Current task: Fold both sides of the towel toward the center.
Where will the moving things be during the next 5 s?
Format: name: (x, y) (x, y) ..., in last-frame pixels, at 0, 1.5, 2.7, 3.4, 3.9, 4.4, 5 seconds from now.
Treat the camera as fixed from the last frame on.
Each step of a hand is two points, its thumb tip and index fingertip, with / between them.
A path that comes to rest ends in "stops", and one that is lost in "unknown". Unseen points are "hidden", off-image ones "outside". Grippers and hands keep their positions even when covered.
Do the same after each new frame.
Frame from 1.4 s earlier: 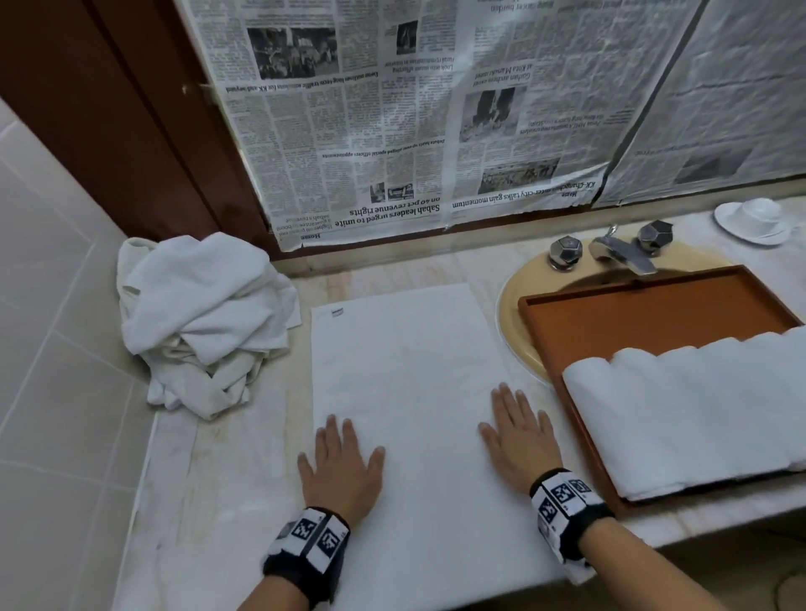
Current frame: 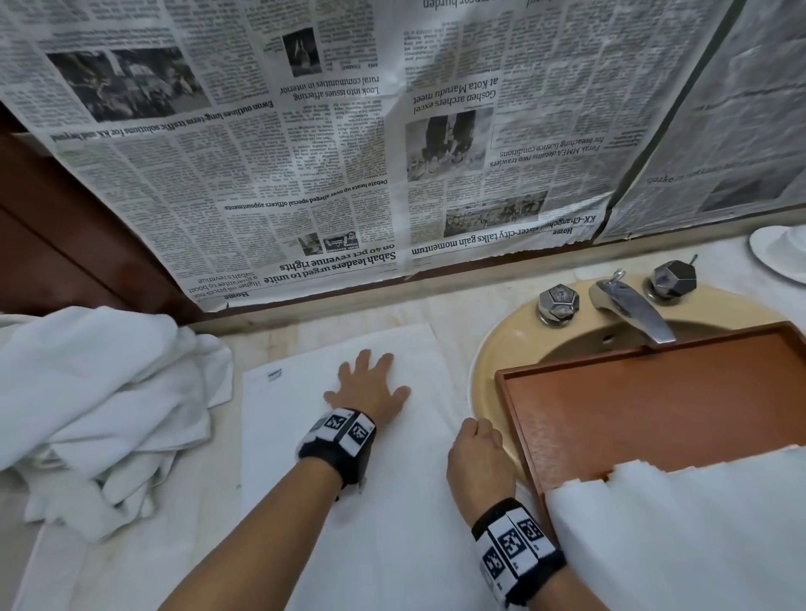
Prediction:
white hand towel: (378, 491) (393, 490) (303, 464) (304, 508) (302, 550) (303, 570) (303, 555)
left hand: (406, 385)/(388, 355) (451, 347)/(442, 356) (258, 393)/(255, 389) (268, 417)/(247, 415) (267, 452)/(258, 459) (242, 512)/(244, 494) (269, 485)/(273, 446)
right hand: (466, 486)/(463, 460) (466, 436)/(472, 440) (271, 472)/(278, 478) (300, 561)/(314, 550) outside outside (296, 539)/(303, 497)

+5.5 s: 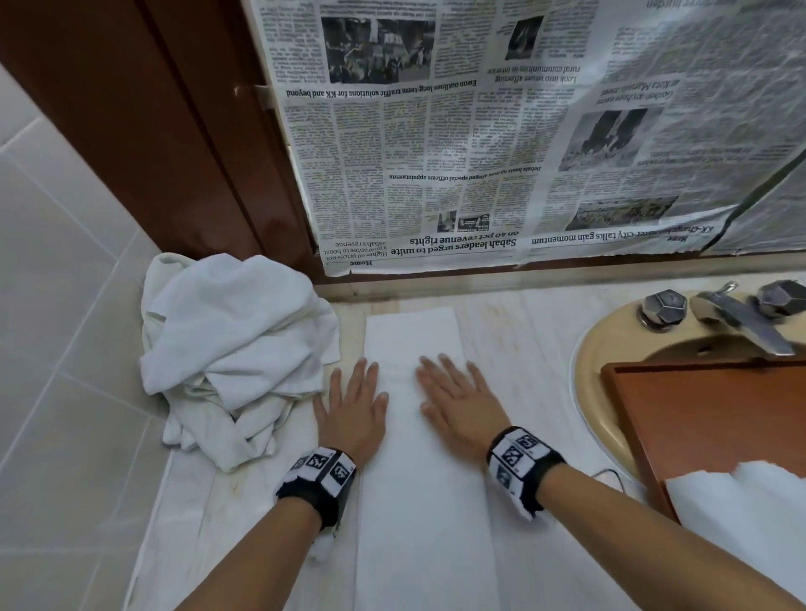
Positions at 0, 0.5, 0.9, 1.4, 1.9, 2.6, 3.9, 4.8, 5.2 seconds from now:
white hand towel: (419, 466) (426, 442) (426, 445) (444, 459) (463, 480) (481, 524) (468, 517) (472, 529) (468, 475)
left hand: (382, 394)/(374, 364) (395, 369)/(389, 339) (395, 349)/(380, 321) (423, 418)/(409, 382) (416, 449)/(404, 430) (413, 516)/(404, 513) (397, 549)/(390, 500) (440, 589)/(430, 530) (441, 480)/(428, 441)
right hand: (426, 400)/(421, 366) (424, 354)/(421, 326) (461, 339)/(472, 314) (476, 450)/(471, 403) (492, 504)/(495, 469) outside (513, 521)/(520, 469) outside/(502, 545) (491, 492)/(493, 445)

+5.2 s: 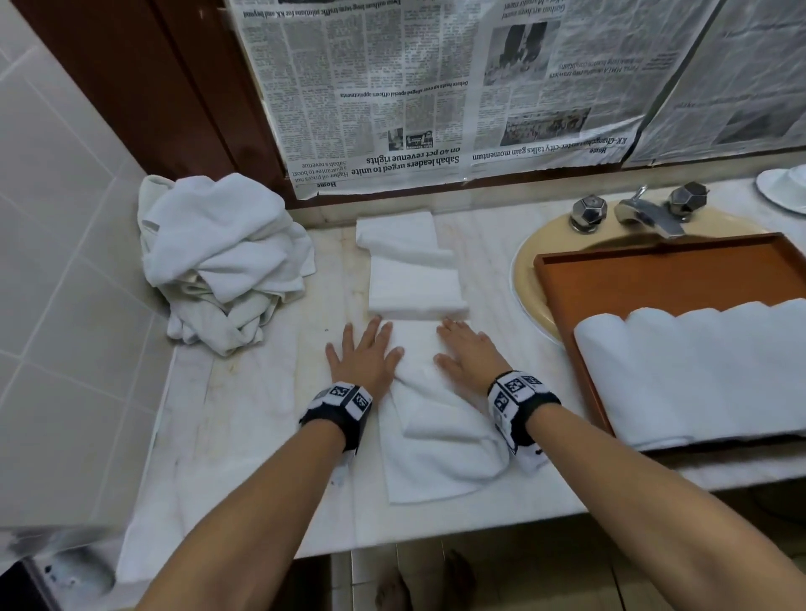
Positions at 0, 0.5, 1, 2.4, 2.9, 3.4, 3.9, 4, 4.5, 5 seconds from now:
white hand towel: (422, 346) (426, 357) (430, 363) (424, 374) (426, 378) (427, 382) (429, 390) (429, 389) stops
left hand: (399, 349)/(389, 325) (405, 436)/(399, 411) (432, 463)/(418, 445) (378, 508)/(373, 503) (404, 525)/(398, 505) (395, 546)/(401, 521) (401, 532)/(401, 507) (400, 523)/(396, 500) (395, 470)/(383, 428) (397, 432)/(383, 397)
right hand: (439, 355)/(442, 325) (485, 476)/(494, 468) (490, 496)/(509, 492) (489, 450)/(493, 458) (490, 531)/(491, 507) (510, 538)/(515, 532) (505, 548)/(516, 539) (504, 531)/(518, 532) (481, 459)/(490, 416) (480, 427)/(488, 387)

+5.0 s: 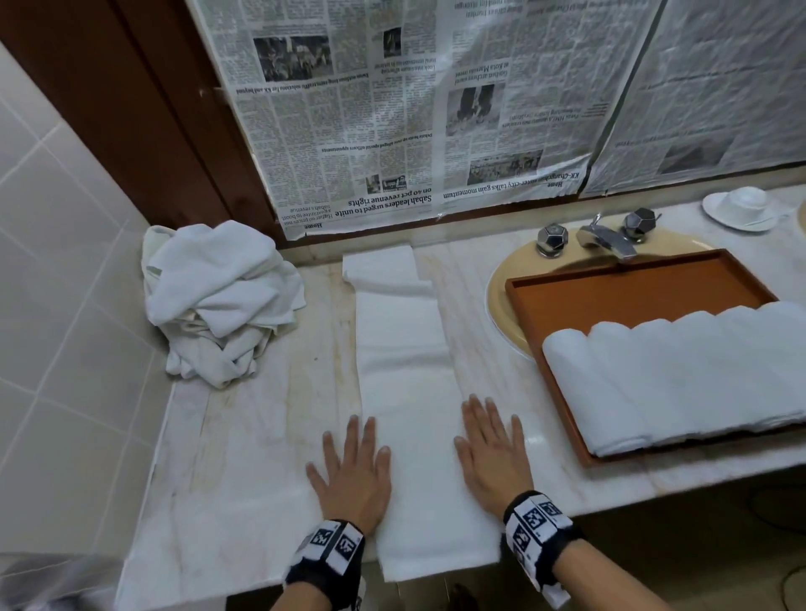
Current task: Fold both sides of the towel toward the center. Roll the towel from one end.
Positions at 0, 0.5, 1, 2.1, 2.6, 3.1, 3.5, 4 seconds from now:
white hand towel: (412, 401) (412, 394) (411, 389) (402, 356) stops
left hand: (383, 449)/(369, 417) (373, 401)/(362, 374) (375, 382)/(364, 358) (406, 453)/(403, 433) (411, 471)/(410, 466) (388, 445)/(389, 441) (404, 459)/(399, 442) (384, 440)/(387, 432)
right hand: (460, 439)/(467, 402) (451, 385)/(455, 358) (449, 378)/(441, 355) (441, 471)/(439, 445) (447, 450)/(444, 444) (453, 434)/(449, 427) (461, 467)/(461, 456) (451, 429)/(449, 424)

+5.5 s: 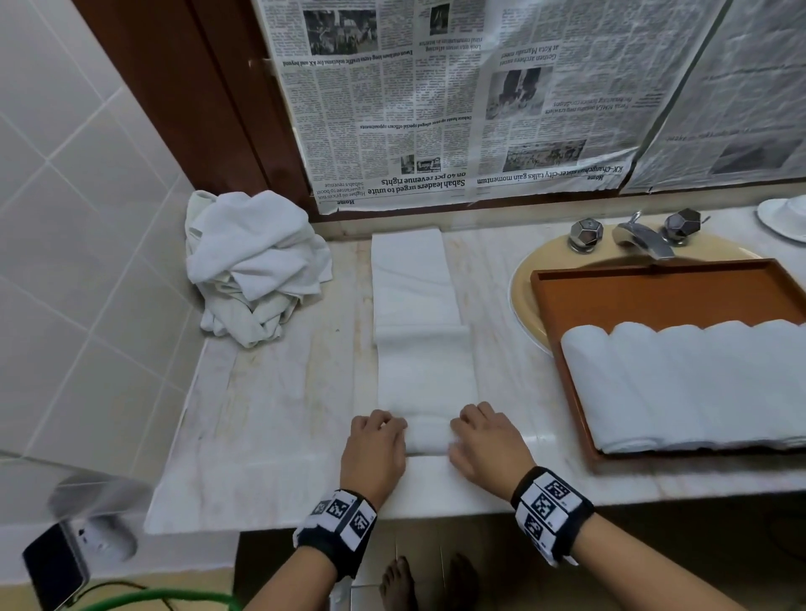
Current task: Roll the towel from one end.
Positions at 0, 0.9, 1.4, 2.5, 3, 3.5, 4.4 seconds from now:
left hand: (398, 434)/(404, 430) (409, 441)/(411, 421) (393, 434)/(399, 436) (403, 424)/(400, 417) (426, 444)/(417, 424) (422, 445)/(415, 418) (421, 451)/(417, 416)
right hand: (459, 457)/(466, 452) (454, 425)/(459, 425) (457, 478)/(452, 457) (441, 454)/(445, 432) (443, 425)/(447, 419) (437, 438)/(441, 422) (442, 441)/(442, 416)

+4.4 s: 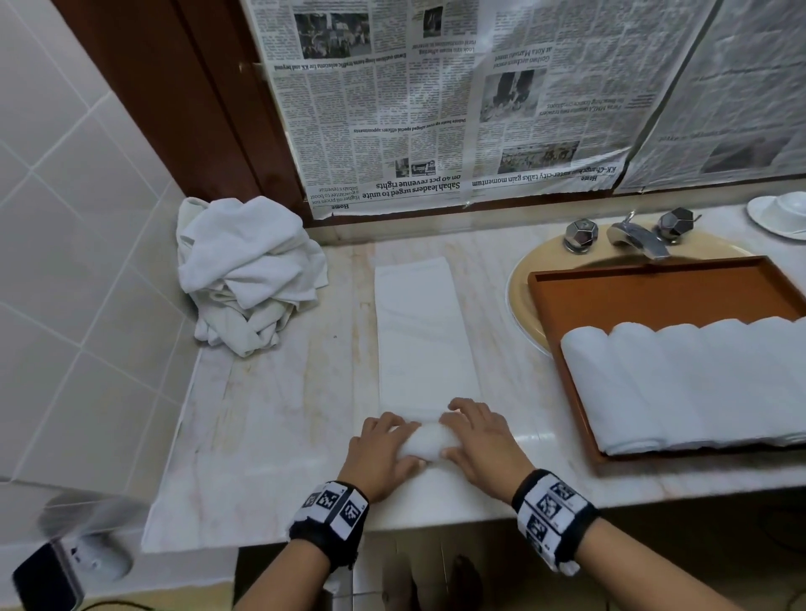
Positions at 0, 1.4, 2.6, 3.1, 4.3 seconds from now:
white hand towel: (424, 363) (424, 370) (430, 380) (429, 376) (430, 385)
left hand: (424, 458)/(418, 422) (431, 434)/(414, 418) (427, 433)/(416, 419) (435, 439)/(421, 405) (432, 451)/(417, 401)
right hand: (445, 447)/(444, 421) (443, 471)/(442, 428) (459, 464)/(456, 425) (447, 440)/(449, 417) (447, 437)/(439, 404)

